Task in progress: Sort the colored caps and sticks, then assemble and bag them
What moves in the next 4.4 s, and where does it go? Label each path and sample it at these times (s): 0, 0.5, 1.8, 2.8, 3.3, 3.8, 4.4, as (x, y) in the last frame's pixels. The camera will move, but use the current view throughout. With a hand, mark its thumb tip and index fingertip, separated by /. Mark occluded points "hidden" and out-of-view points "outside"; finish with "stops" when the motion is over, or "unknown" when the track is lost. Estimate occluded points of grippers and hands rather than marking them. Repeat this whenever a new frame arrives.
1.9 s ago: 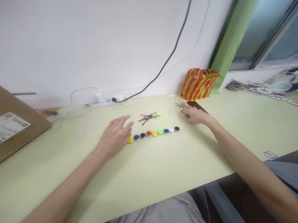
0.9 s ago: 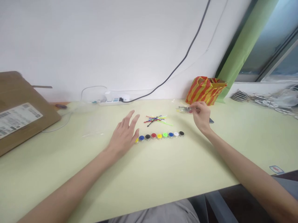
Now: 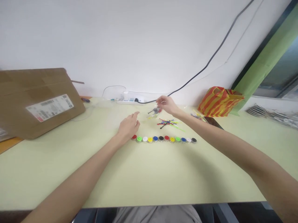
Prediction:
clear plastic bag: (156, 110) (144, 109) (193, 123) (205, 101) (158, 113) (160, 112) (162, 112)
black stick: (151, 111) hidden (138, 120) stops
left hand: (137, 121)/(139, 113) (135, 123)/(138, 123) (136, 121)/(137, 120) (142, 120)/(144, 112) (159, 124)/(156, 129) (162, 125)/(159, 130) (160, 124)/(158, 128)
right hand: (159, 106)/(157, 104) (147, 95)/(138, 98) (194, 128)/(190, 124) (206, 111)/(203, 114) (173, 128)/(167, 134) (175, 127)/(169, 125) (173, 129)/(171, 135)

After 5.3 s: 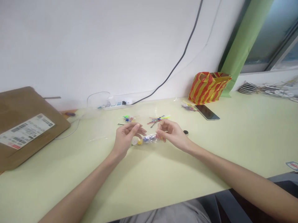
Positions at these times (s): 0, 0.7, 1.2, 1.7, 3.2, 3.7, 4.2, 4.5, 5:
clear plastic bag: (147, 135) (112, 130) (97, 129) (102, 129) stops
black cap: (123, 128) (123, 128) (123, 128) (123, 128) (147, 137) (146, 143) stops
black stick: (122, 125) (122, 125) (122, 125) (122, 125) (150, 136) (149, 139) (147, 143) (149, 144) (151, 145)
right hand: (156, 131)/(159, 131) (156, 136)/(154, 134) (156, 140)/(152, 142) (152, 137)/(146, 138) (148, 138)/(152, 137) (149, 147)/(149, 149) (148, 145)/(151, 147) (147, 143)/(152, 145) (145, 146)/(152, 146)

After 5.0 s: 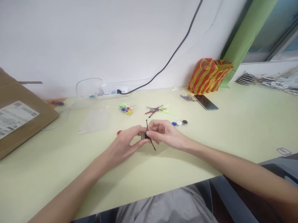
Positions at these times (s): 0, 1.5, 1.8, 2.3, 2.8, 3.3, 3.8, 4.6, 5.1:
black cap: (146, 135) (147, 143) stops
black stick: (150, 135) (153, 113) (152, 111) (152, 110) (147, 112) (146, 112) (146, 112) (146, 107) hidden
bunch of colored sticks: (156, 110) (154, 111) (154, 109) (155, 108) (153, 107) (158, 103) (158, 106) (157, 110) (157, 110)
left hand: (148, 140)/(147, 138) (149, 145)/(147, 144) stops
right hand: (145, 136)/(151, 136) (158, 112)/(149, 106) (156, 110)/(153, 110) (158, 109)/(155, 109) (155, 107)/(153, 108) (162, 101)/(160, 103) (164, 104)/(161, 105) (152, 109)/(151, 110) (169, 114)/(170, 115)

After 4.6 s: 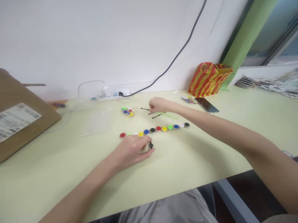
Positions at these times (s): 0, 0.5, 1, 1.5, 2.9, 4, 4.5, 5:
black cap: (151, 146) (150, 145) (150, 144) (150, 145) (149, 104) hidden (134, 115) (116, 151)
bunch of colored sticks: (158, 113) (158, 113) (159, 109) (158, 110) (162, 108) (162, 112) (160, 108) (162, 109)
left hand: (152, 148)/(150, 146) (151, 147)/(150, 146) (150, 147)/(149, 145) (150, 147)/(149, 146) (147, 101)/(151, 107) (151, 96)/(154, 101) (136, 118)/(135, 118) (120, 154)/(121, 151)
right hand: (153, 112)/(153, 112) (171, 116)/(171, 117) (159, 114)/(155, 105) (161, 112)/(155, 109) (174, 102)/(170, 100) (164, 117)/(159, 108) (164, 110)/(161, 106) (175, 121)/(167, 114)

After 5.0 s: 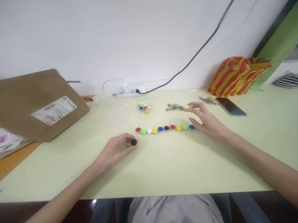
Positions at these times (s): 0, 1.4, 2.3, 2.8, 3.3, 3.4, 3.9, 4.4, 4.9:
black cap: (134, 142) (140, 139) stops
yellow cap: (146, 111) (148, 109) (172, 123) (170, 125) (170, 126) (171, 126) (169, 131) (173, 138) (164, 135)
yellow stick: hidden (148, 107) (173, 121) (168, 123) (172, 124) (172, 123) (176, 120) (179, 108) (176, 109)
left hand: (136, 146)/(137, 143) (147, 111)/(141, 115) (170, 130)/(170, 121) (168, 130)/(169, 128) (171, 132)/(171, 131) (172, 133)/(173, 133) (170, 133)/(176, 133) (173, 141)/(179, 138) (168, 139)/(166, 139)
right hand: (192, 120)/(184, 113) (192, 121)/(184, 122) (171, 125)/(172, 124) (169, 128)/(171, 128) (171, 130)/(176, 131) (172, 131)/(177, 131) (178, 125)/(179, 127) (186, 108)/(179, 104) (190, 111)/(183, 114)

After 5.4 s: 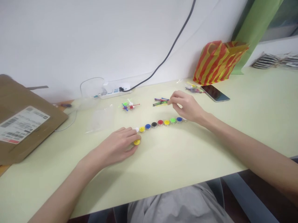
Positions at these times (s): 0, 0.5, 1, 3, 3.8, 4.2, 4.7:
yellow cap: (137, 142) (137, 144) (131, 142) (130, 143) hidden hidden hidden
blue cap with stick: hidden hidden hidden (115, 109) (148, 133) (149, 129) (148, 126)
left hand: (137, 144)/(140, 144) (139, 145)/(139, 148) (133, 142)/(134, 145) (113, 109)/(116, 114) (145, 131)/(146, 133) (143, 129)/(145, 121) (145, 132)/(148, 131)
right hand: (175, 104)/(168, 107) (174, 107)/(167, 111) (174, 108)/(167, 111) (168, 111)/(160, 114) (152, 133)/(147, 133) (155, 130)/(147, 130) (154, 128)/(146, 124)

